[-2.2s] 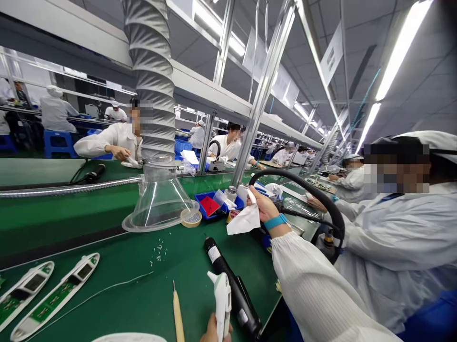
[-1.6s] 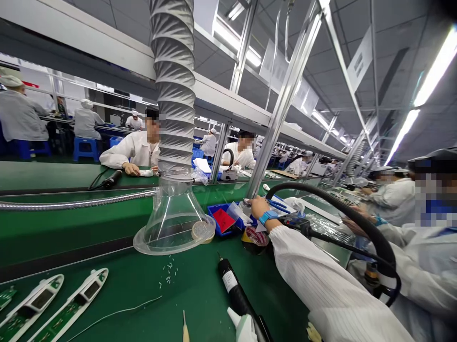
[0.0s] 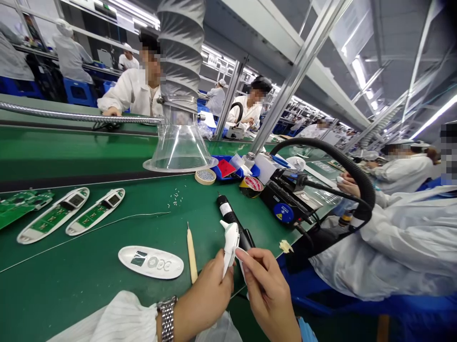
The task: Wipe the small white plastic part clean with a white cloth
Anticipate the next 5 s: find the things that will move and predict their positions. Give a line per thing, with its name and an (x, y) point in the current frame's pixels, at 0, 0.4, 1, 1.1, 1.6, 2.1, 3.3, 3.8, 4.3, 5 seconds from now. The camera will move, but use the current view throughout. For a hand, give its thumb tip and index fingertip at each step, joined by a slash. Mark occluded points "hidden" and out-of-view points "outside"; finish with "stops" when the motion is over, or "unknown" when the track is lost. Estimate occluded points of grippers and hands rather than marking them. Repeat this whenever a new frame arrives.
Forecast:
white cleaning cloth: (241, 262) (240, 263) (244, 277) (243, 277) (243, 281) (244, 284) (241, 279) (241, 281) (241, 284) (243, 285)
left hand: (233, 264)/(236, 265) (232, 263)/(236, 265) (232, 264)/(237, 261) (231, 265)/(236, 261) (227, 272)/(235, 261) stops
right hand: (248, 270)/(236, 249) (247, 271)/(234, 252) (239, 260)/(235, 257) (237, 257)/(234, 258) (235, 255)/(237, 258) (239, 257)/(236, 260) (237, 258)/(235, 263) (239, 254)/(238, 263) (237, 255)/(236, 263) (243, 259)/(241, 265)

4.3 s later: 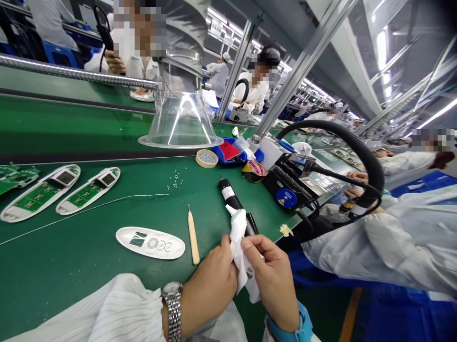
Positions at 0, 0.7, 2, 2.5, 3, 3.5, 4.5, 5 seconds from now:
left hand: (228, 258)/(238, 252) (230, 257)/(239, 249) (231, 258)/(240, 252) (230, 257)/(240, 252) (231, 257)/(240, 251) (230, 258)/(240, 252) (231, 259)/(240, 251) (236, 253)/(241, 251)
right hand: (242, 239)/(240, 247) (248, 243)/(245, 249) (244, 242)/(240, 247) (244, 241)/(239, 245) (244, 243)/(239, 246) (244, 242)/(240, 247) (246, 243)/(241, 246) (249, 246)/(244, 243)

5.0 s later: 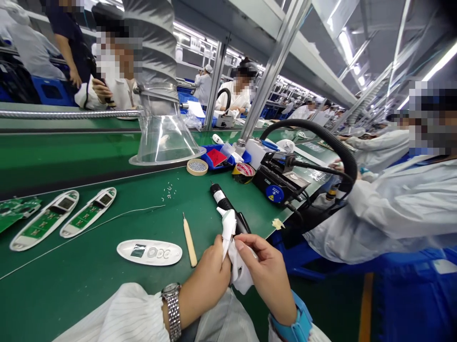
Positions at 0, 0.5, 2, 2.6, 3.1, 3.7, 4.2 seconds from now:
white cleaning cloth: (240, 266) (245, 265) (236, 256) (236, 255) (235, 251) stops
right hand: (236, 241)/(233, 239) (247, 238)/(239, 238) (233, 235)/(229, 236) (234, 238)/(229, 239) (234, 240)/(231, 238) (234, 242)/(229, 242) (231, 242)/(226, 244)

